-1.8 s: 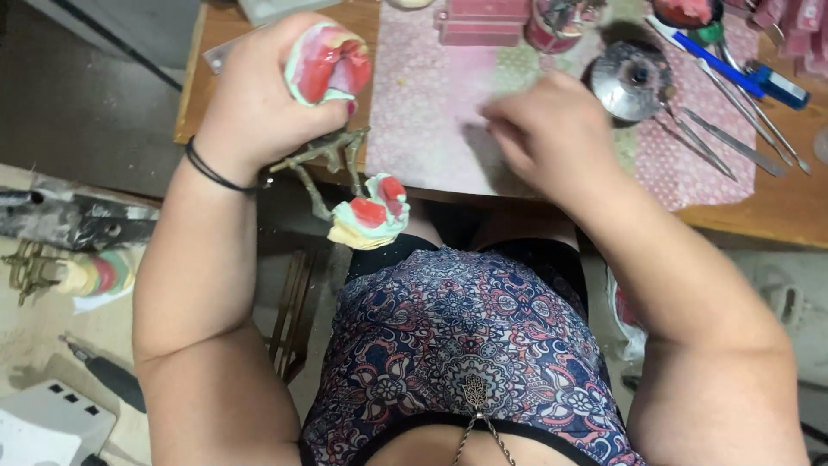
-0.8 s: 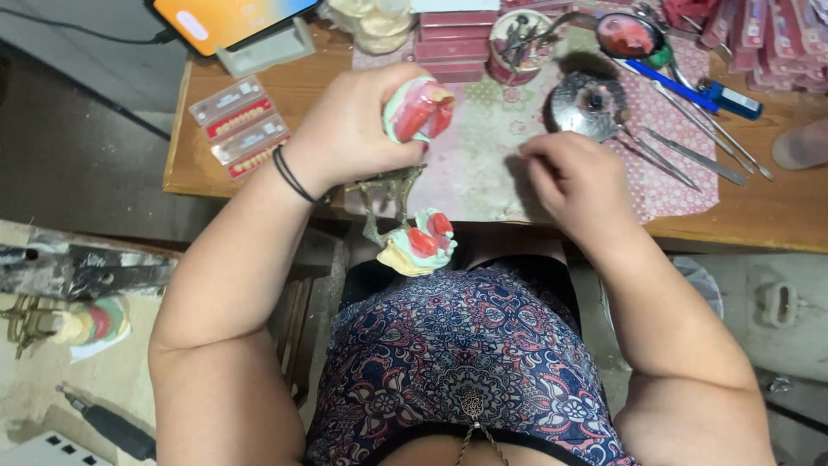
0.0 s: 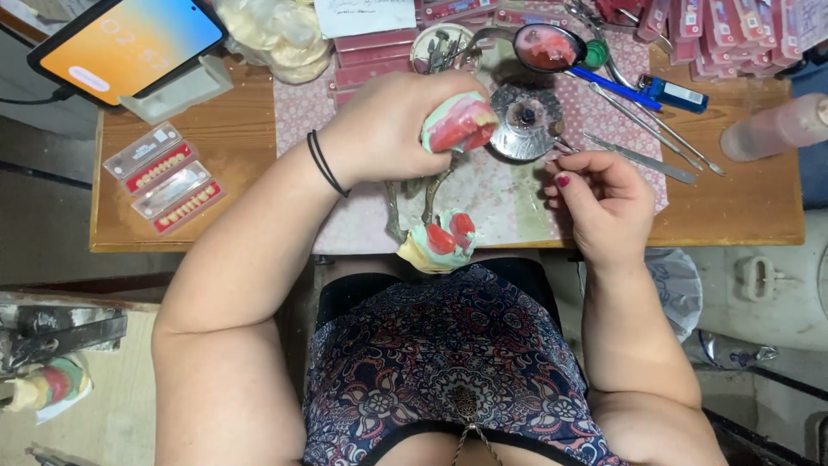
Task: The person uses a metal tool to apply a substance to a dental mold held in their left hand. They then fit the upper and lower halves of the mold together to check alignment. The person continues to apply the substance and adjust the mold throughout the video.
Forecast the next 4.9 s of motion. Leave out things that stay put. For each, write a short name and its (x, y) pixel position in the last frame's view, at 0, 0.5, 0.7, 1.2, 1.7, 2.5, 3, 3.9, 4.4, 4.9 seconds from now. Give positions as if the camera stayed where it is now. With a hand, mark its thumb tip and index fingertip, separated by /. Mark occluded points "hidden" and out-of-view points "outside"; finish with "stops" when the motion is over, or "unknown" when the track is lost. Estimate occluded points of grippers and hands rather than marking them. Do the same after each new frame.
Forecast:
dental mold on hinged metal articulator: (444, 181) (437, 191) (437, 193) (437, 205) (435, 205) (401, 194) (391, 200) (385, 205) stops
left hand: (448, 155)/(480, 111) (458, 159)/(468, 127) (450, 162)/(462, 131) (451, 173)/(460, 143) (454, 172)/(451, 147) (400, 162)/(418, 122) (343, 170)/(369, 141) (366, 210)/(372, 212) (368, 210)/(372, 215) (367, 202)/(371, 211)
right hand: (565, 172)/(565, 165) (529, 177)/(529, 181) (462, 193)/(455, 193) (456, 209)/(453, 196) (461, 200)/(459, 194) (428, 179)/(419, 135) (405, 192)/(397, 151) stops

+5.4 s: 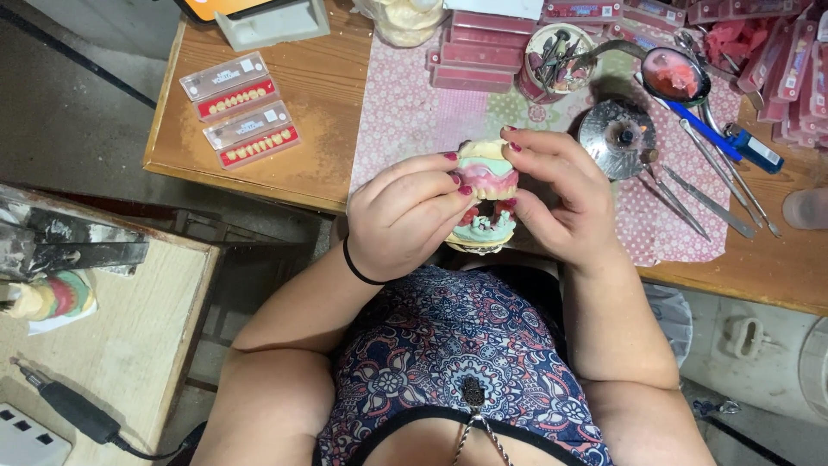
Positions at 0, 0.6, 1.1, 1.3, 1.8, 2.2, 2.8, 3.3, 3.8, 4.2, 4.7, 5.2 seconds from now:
left hand: (469, 192)/(470, 197) (476, 195)/(475, 199) (468, 194)/(468, 199) (466, 193)/(467, 196) (469, 233)/(469, 149) (484, 265)/(475, 149) (483, 264)/(478, 166) (465, 204)/(481, 149) (467, 203)/(481, 149) (465, 201)/(478, 148) (458, 190)/(487, 143) (461, 174)/(488, 138)
right hand: (509, 191)/(508, 149) (509, 191)/(505, 150) (510, 191)/(507, 149) (510, 190)/(507, 149) (510, 193)/(508, 148) (486, 262)/(513, 156) (488, 252)/(507, 173) (489, 250)/(509, 171) (487, 251)/(506, 169) (486, 250)/(505, 167) (492, 253)/(507, 168) (516, 261)/(513, 154)

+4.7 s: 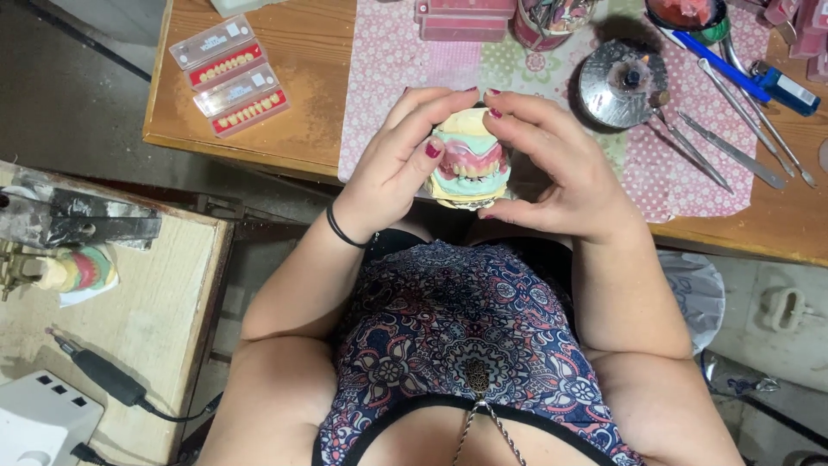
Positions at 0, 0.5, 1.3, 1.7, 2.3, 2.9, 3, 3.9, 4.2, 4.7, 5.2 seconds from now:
left hand: (437, 143)/(470, 94) (437, 124)/(471, 89) (455, 140)/(453, 140) (452, 128)/(451, 143) (449, 129)/(448, 151) (451, 133)/(451, 153) (449, 135)/(451, 153) (450, 137)/(452, 151) (448, 139)/(451, 146) (436, 141)/(450, 88) (434, 160)/(454, 113)
right hand: (482, 213)/(491, 119) (503, 218)/(496, 104) (487, 138)/(493, 81) (487, 139)/(492, 82) (487, 136)/(488, 83) (490, 136)/(487, 81) (489, 138)/(489, 83) (489, 138)/(490, 83) (487, 141)/(490, 88) (504, 165)/(495, 89) (482, 212)/(491, 113)

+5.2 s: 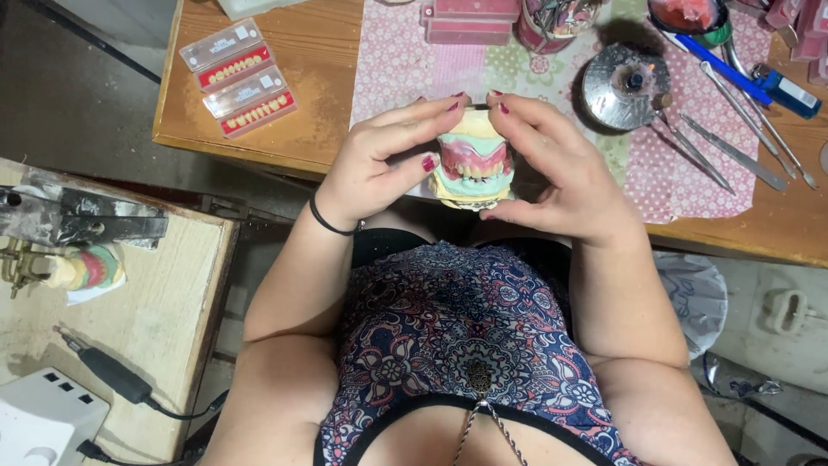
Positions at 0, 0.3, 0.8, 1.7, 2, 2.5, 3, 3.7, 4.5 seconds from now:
dental mold on hinged metal articulator: (472, 158) (472, 157) (473, 161) (478, 158) (484, 150) (493, 146) (480, 111) (472, 100) (468, 105)
left hand: (439, 161)/(459, 114) (467, 214)/(462, 112) (464, 211)/(459, 114) (449, 155)/(486, 93) (462, 147)/(495, 88) (488, 131)/(515, 84) (452, 89)/(468, 14) (434, 82)/(437, 7) (457, 121)/(410, 25)
right hand: (486, 212)/(496, 115) (484, 208)/(496, 114) (485, 213)/(498, 113) (492, 213)/(519, 93) (492, 208)/(519, 143) (512, 194)/(528, 146) (503, 185)/(529, 120) (508, 167)/(534, 106) (588, 144)/(584, 127)

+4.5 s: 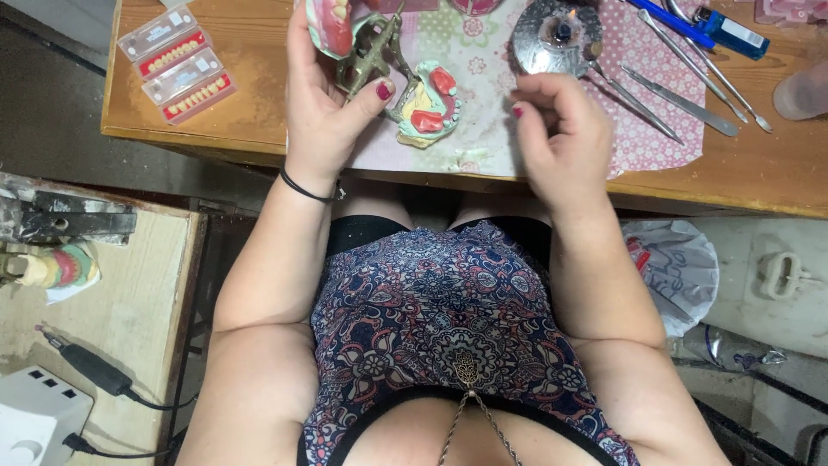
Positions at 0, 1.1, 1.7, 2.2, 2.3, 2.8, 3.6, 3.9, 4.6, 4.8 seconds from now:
metal wax carving tool: (639, 106) (626, 70) (616, 85) (490, 193) (487, 191) (476, 193) (470, 192) (463, 190) stops
left hand: (384, 88)/outside (341, 124)/(278, 72) (422, 155)/(425, 121) (422, 150)/(423, 129) (423, 149)/(424, 127) (423, 146)/(429, 126) (424, 141)/(430, 120) (421, 140)/(428, 117) stops
right hand: (528, 105)/(520, 88) (591, 115)/(616, 70) (614, 84)/(608, 64) (482, 186)/(476, 181) (478, 186)/(471, 182) (473, 196)/(461, 180) (471, 194)/(454, 181) (464, 189)/(447, 180) (454, 183)/(440, 174) (459, 177)/(441, 172)

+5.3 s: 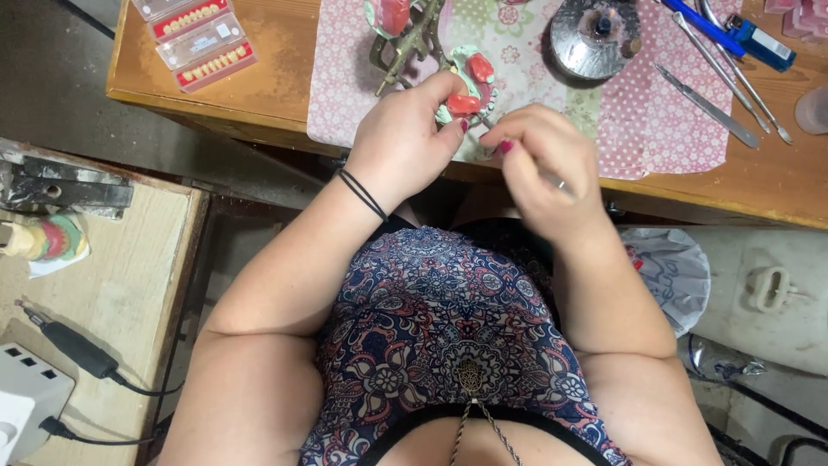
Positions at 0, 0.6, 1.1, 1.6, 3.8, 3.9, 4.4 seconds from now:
metal wax carving tool: (523, 151) (547, 108) (497, 95) (503, 70) outside (815, 75) (532, 162)
right hand: (515, 139)/(487, 144) (544, 100)/(518, 102) (458, 107)/(482, 97) (477, 96)/(494, 69) outside (788, 30)/outside (514, 152)/(521, 151)

